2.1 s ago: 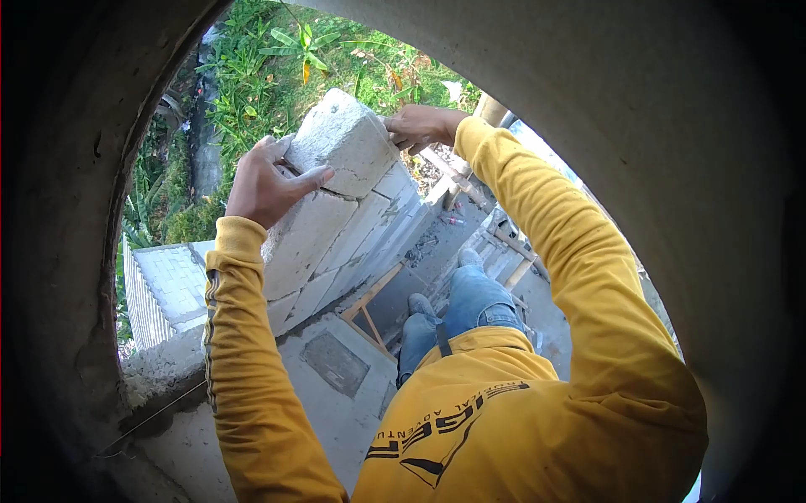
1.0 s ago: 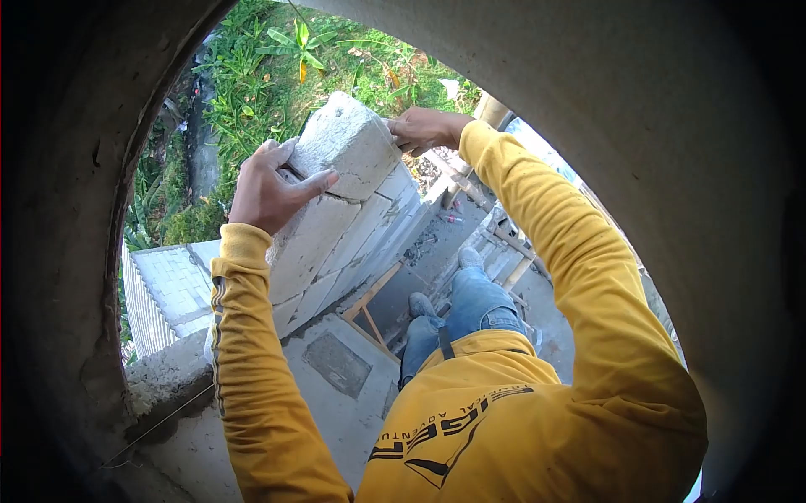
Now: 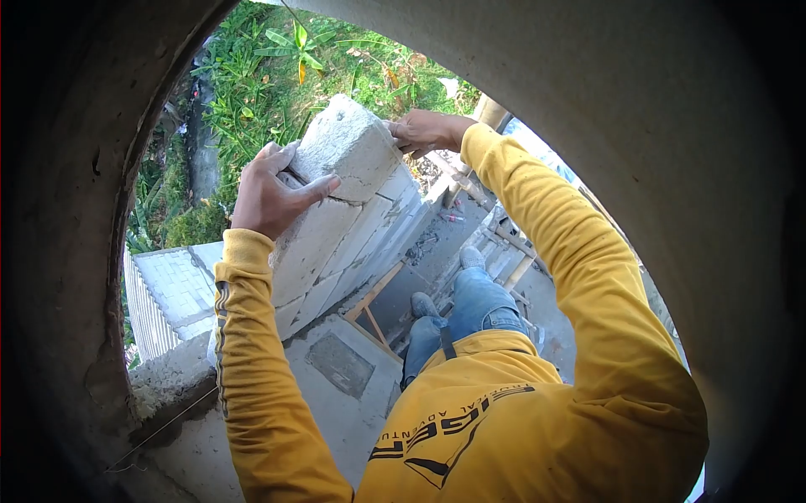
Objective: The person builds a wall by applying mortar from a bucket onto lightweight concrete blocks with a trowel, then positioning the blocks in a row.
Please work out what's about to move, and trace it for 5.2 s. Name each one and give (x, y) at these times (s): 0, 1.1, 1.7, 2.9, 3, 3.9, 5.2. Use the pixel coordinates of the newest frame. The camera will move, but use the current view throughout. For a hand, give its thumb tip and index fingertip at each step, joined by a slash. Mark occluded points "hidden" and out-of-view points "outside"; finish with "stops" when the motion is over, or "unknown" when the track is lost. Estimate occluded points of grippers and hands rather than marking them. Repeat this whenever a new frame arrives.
small cut light-gray concrete block: (346, 148) (342, 151) (341, 150) (335, 149) (334, 149) (349, 140) (384, 173)
left hand: (332, 185)/(292, 145) (333, 184)/(296, 146) (333, 183)/(296, 146) (334, 182)/(304, 153) (333, 182)/(301, 152) (333, 185)/(302, 167) (321, 331)/(297, 312)
right hand: (379, 122)/(389, 144) (394, 167)/(395, 177) (401, 164)/(401, 173) (545, 304)/(546, 305) (543, 304)/(544, 306) (552, 308)/(552, 308) (544, 299)/(544, 300)

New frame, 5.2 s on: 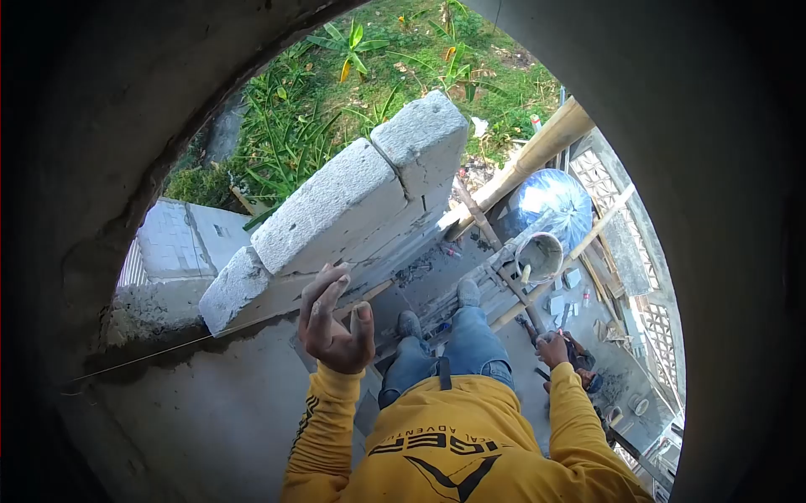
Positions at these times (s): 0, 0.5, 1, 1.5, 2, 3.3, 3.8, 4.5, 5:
left hand: (369, 299)/(348, 274) (430, 334)/(418, 323) (434, 343)/(409, 330) (447, 353)/(419, 347) (465, 331)/(426, 327) (467, 327)/(442, 319) stops
right hand: (539, 340)/(538, 340) (578, 175)/(607, 160) (573, 98)/(607, 79) (570, 102)/(595, 81) (572, 106)/(591, 88) (574, 96)/(568, 90) (566, 100)/(574, 89) stops

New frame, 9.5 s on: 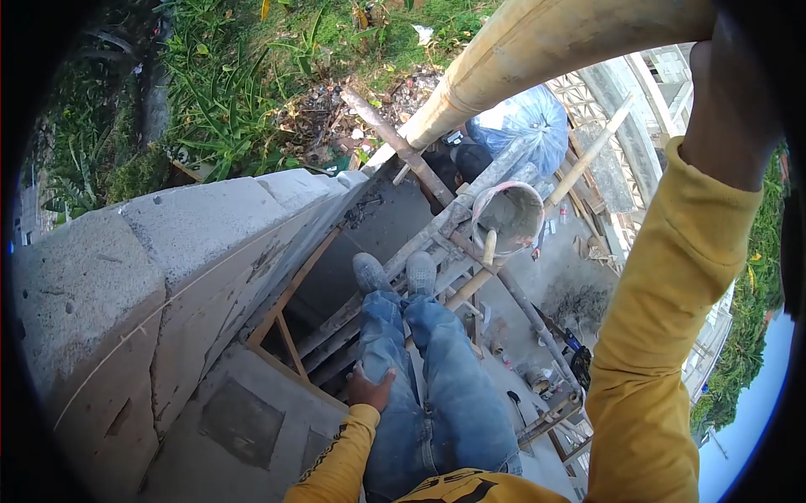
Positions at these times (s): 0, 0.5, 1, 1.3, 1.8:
left hand: (392, 372)/(356, 363) (355, 435)/(365, 435) (387, 445)/(363, 433) (393, 452)/(368, 432) (441, 434)/(436, 416)

